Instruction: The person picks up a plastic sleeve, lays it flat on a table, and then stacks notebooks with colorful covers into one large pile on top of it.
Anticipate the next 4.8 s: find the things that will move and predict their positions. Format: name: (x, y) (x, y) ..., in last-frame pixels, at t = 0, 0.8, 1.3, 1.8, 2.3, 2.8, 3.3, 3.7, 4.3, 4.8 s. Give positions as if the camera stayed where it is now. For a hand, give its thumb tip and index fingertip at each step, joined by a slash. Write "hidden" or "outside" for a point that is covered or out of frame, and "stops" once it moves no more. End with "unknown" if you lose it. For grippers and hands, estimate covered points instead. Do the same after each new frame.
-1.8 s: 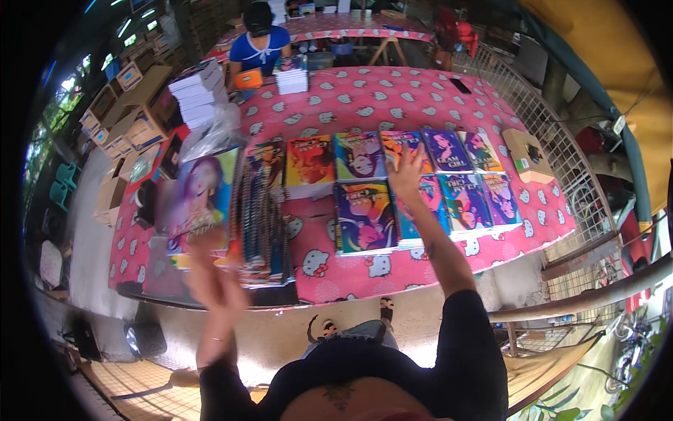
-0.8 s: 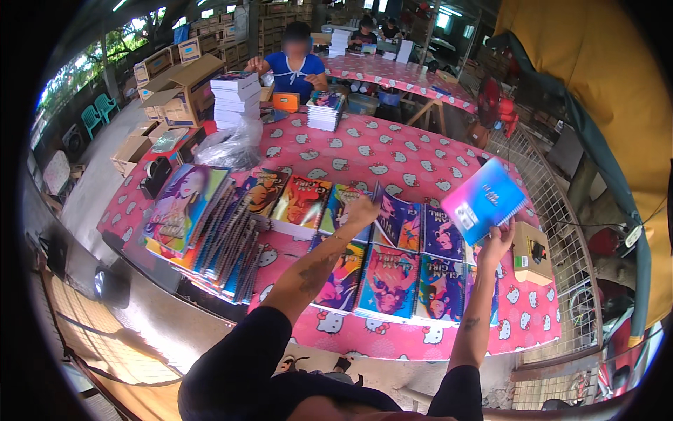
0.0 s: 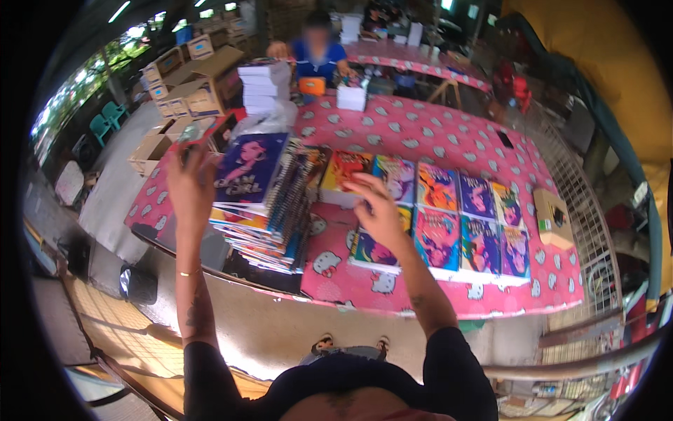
teal and navy notebook: (481, 247) (459, 238) (197, 138) (243, 166) (243, 166) hidden hidden hidden hidden hidden
lilac notebook: (514, 253) (514, 248) (252, 162) hidden hidden hidden hidden hidden hidden hidden
purple and yellow notebook: (379, 242) (379, 242) (379, 242) (378, 233) (209, 172) (220, 155) (220, 155) (220, 155) hidden hidden
pink and blue notebook: (436, 240) (436, 240) (436, 240) (432, 239) (360, 112) (273, 171) (273, 171) hidden hidden hidden
red and yellow notebook: (347, 172) (347, 172) (347, 172) (347, 172) (347, 172) (341, 171) (268, 94) (252, 154) (266, 165) hidden
orange and navy notebook: (314, 165) (314, 165) (314, 165) (314, 165) (314, 165) (314, 165) (253, 124) (183, 78) (231, 167) (231, 167)
orange and pink notebook: (436, 187) (436, 187) (436, 187) (436, 187) (436, 187) (436, 187) (436, 187) (436, 187) (433, 189) (461, 164)
lime green and pink notebook: (394, 178) (394, 178) (394, 178) (394, 178) (394, 178) (394, 178) (394, 178) (394, 178) (394, 178) (383, 143)
left hand: (206, 160)/(203, 144) (437, 213)/(432, 197) (210, 76)/(217, 66) (374, 265)/(387, 244) (116, 118)/(151, 110) (222, 98)/(223, 92) (253, 145)/(252, 139) (194, 24)/(208, 17) (381, 229)/(390, 208) (377, 137)/(373, 132)
right hand: (356, 202)/(351, 184) (527, 246)/(540, 234) (280, 165)/(287, 134) (429, 271)/(434, 250) (375, 160)/(378, 131) (343, 178)/(346, 163) (273, 132)/(284, 122) (263, 165)/(272, 148) (438, 204)/(445, 192) (470, 164)/(476, 150)

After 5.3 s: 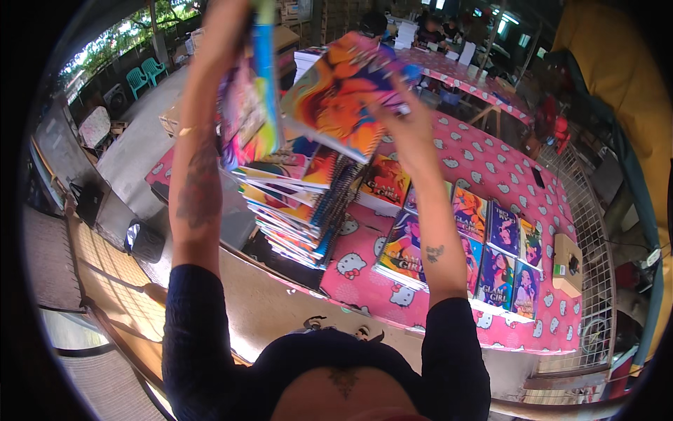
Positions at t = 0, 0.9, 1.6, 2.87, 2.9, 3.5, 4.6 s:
lime green and pink notebook: (250, 100) (302, 139) (302, 139) (302, 139) (302, 139) (302, 139) hidden
dark purple notebook: (503, 227) (503, 227) (503, 227) (476, 230) (480, 233) (507, 203) (278, 130)
yellow and green notebook: (530, 243) (530, 243) (530, 243) (537, 239) (539, 245) (581, 206) hidden
left hand: outside (269, 114)/(290, 126) (263, 221)/(234, 185) (474, 222)/(488, 211) (473, 221)/(487, 210) (484, 203)/(492, 197) (482, 305)/(492, 293)
right hand: (370, 108)/(388, 81) (392, 157)/(388, 150) (368, 97)/(343, 99) (512, 241)/(522, 237) (523, 244)/(535, 242) (570, 222)/(588, 207) (506, 285)/(517, 276)

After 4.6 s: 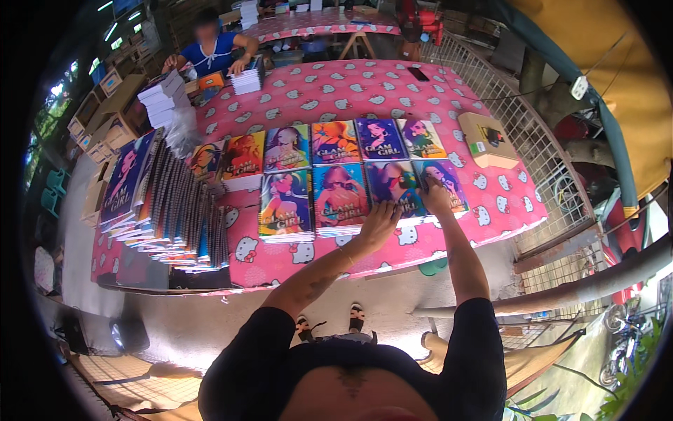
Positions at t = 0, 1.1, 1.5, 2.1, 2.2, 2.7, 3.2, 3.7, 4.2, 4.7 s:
teal and navy notebook: (394, 189) (127, 167) (127, 167) hidden hidden hidden hidden hidden hidden hidden
lilac notebook: (441, 186) (154, 159) (154, 159) hidden hidden hidden hidden hidden hidden hidden
purple and yellow notebook: (286, 202) (286, 202) (267, 190) (130, 171) (130, 171) (130, 171) (130, 171) hidden hidden hidden
pink and blue notebook: (341, 195) (348, 194) (315, 139) (149, 158) (149, 158) (149, 158) hidden hidden hidden hidden
red and yellow notebook: (243, 156) (243, 156) (243, 156) (243, 156) (255, 150) (170, 55) (144, 165) (142, 167) (142, 167) hidden
orange and navy notebook: (206, 160) (206, 160) (206, 160) hidden hidden hidden (97, 99) (136, 164) (121, 169) (121, 169)
left hand: (394, 222)/(397, 205) (237, 254)/(222, 206) (223, 208)/(229, 201) (84, 171)/(89, 146) (107, 153)/(109, 144) (183, 179)/(184, 176) (92, 141)/(91, 127) (110, 156)/(128, 142) (93, 165)/(92, 140) (263, 166)/(256, 146)
right hand: (419, 189)/(428, 175) (324, 181)/(335, 169) (344, 132)/(344, 117) (236, 135)/(233, 118) (247, 167)/(244, 150) (210, 77)/(208, 68) (170, 121)/(159, 120) (154, 126)/(175, 109) (207, 124)/(224, 104) (324, 150)/(332, 143)

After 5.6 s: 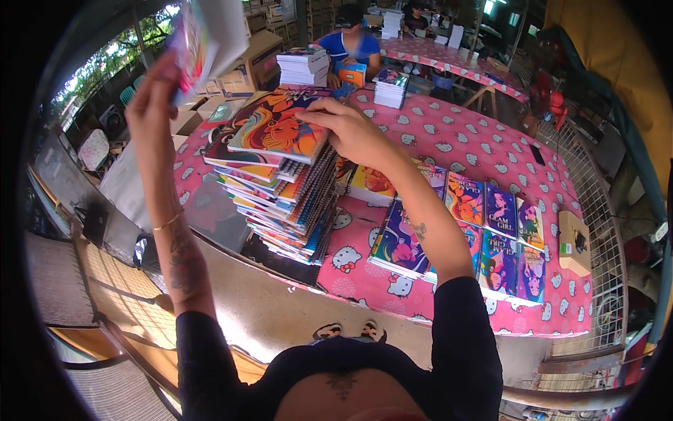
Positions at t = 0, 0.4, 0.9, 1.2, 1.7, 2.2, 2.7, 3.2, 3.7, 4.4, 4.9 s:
lime green and pink notebook: (205, 47) (283, 114) (283, 114) (283, 114) hidden hidden hidden hidden hidden hidden hidden
dark purple notebook: (501, 209) (501, 209) (452, 214) (450, 159) (221, 42) (275, 111) (275, 111) (275, 111) hidden hidden hidden
yellow and green notebook: (529, 223) (529, 223) (535, 227) (527, 197) (289, 116) (326, 116) (326, 116) (326, 116) hidden hidden hidden
teal and navy notebook: (498, 263) (498, 263) (498, 263) (498, 263) (498, 263) (498, 263) (504, 259) (135, 214) (269, 119) (269, 119) hidden
lilac notebook: (530, 274) (530, 274) (530, 274) (530, 274) (530, 274) (533, 272) (524, 273) (523, 120) (329, 115) (329, 115) hidden
purple and yellow notebook: (403, 238) (403, 238) (403, 238) (403, 238) (403, 238) (403, 238) (403, 238) (403, 238) (403, 238) (390, 247) (245, 120)
pink and blue notebook: (470, 250) (470, 250) (470, 250) (470, 250) (470, 250) (470, 250) (470, 250) (470, 250) (470, 250) (523, 180) (315, 125)
left hand: (169, 77)/(177, 63) (225, 188)/(234, 168) (447, 209)/(437, 189) (438, 168)/(453, 147) (221, 35)/(216, 36) (465, 276)/(487, 241) (503, 263)/(504, 256) (76, 152)/(112, 98) (240, 51)/(243, 18) (314, 189)/(353, 173) (284, 67)/(281, 47)
right hand: (338, 127)/(307, 116) (443, 188)/(450, 178) (513, 223)/(525, 218) (534, 200)/(533, 201) (340, 128)/(318, 109) (516, 262)/(536, 258) (531, 275)/(547, 269) (542, 147)/(556, 115) (435, 209)/(456, 176) (538, 222)/(534, 213) (317, 119)/(312, 110)

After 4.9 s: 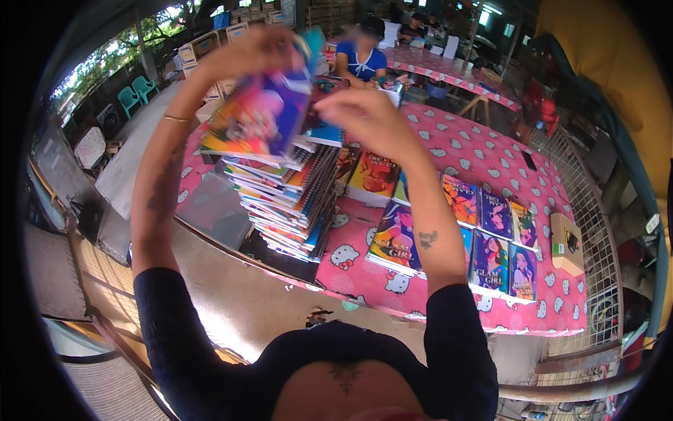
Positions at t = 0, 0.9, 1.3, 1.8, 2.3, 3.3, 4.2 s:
purple and yellow notebook: (258, 111) (215, 143) stops
pink and blue notebook: (324, 118) (309, 127) (309, 127) hidden hidden hidden hidden
red and yellow notebook: (375, 175) (396, 173) (377, 111) (268, 93) (305, 102) stops
orange and navy notebook: (347, 163) hidden hidden (172, 61) (238, 108) (238, 108) hidden
orange and pink notebook: (460, 200) (460, 200) (460, 200) (460, 200) (457, 198) (458, 60) hidden
lime green and pink notebook: (422, 184) (422, 184) (422, 184) (422, 184) (422, 184) (374, 242) (266, 106)
left hand: (296, 64)/(292, 46) (277, 149)/(278, 143) (275, 167)/(272, 166) (190, 11)/(197, 3) unknown
right hand: (326, 112)/(320, 105) (379, 173)/(397, 152) (391, 118)/(395, 120) (262, 112)/(270, 89) (439, 197)/(449, 190) (487, 75)/(502, 56) (322, 50)/(317, 66)

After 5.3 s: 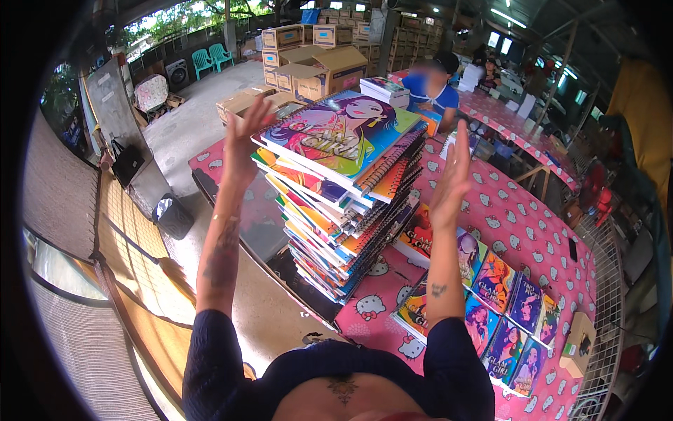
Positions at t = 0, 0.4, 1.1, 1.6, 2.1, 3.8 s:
lime green and pink notebook: (336, 132) (361, 138) (359, 143) (351, 130) (351, 129) hidden
dark purple notebook: (525, 303) (525, 303) (525, 303) (525, 303) (525, 303) (377, 133)
left hand: (237, 112)/(269, 97) (308, 104)/(339, 116) (273, 133)/(306, 136) (285, 144)/(311, 121) (182, 162)/(192, 122) (338, 84)/(330, 71)
right hand: (473, 182)/(466, 122) (416, 179)/(442, 132) (414, 232)/(441, 178) (361, 192)/(381, 140) (466, 255)/(484, 243) (433, 174)/(442, 146)

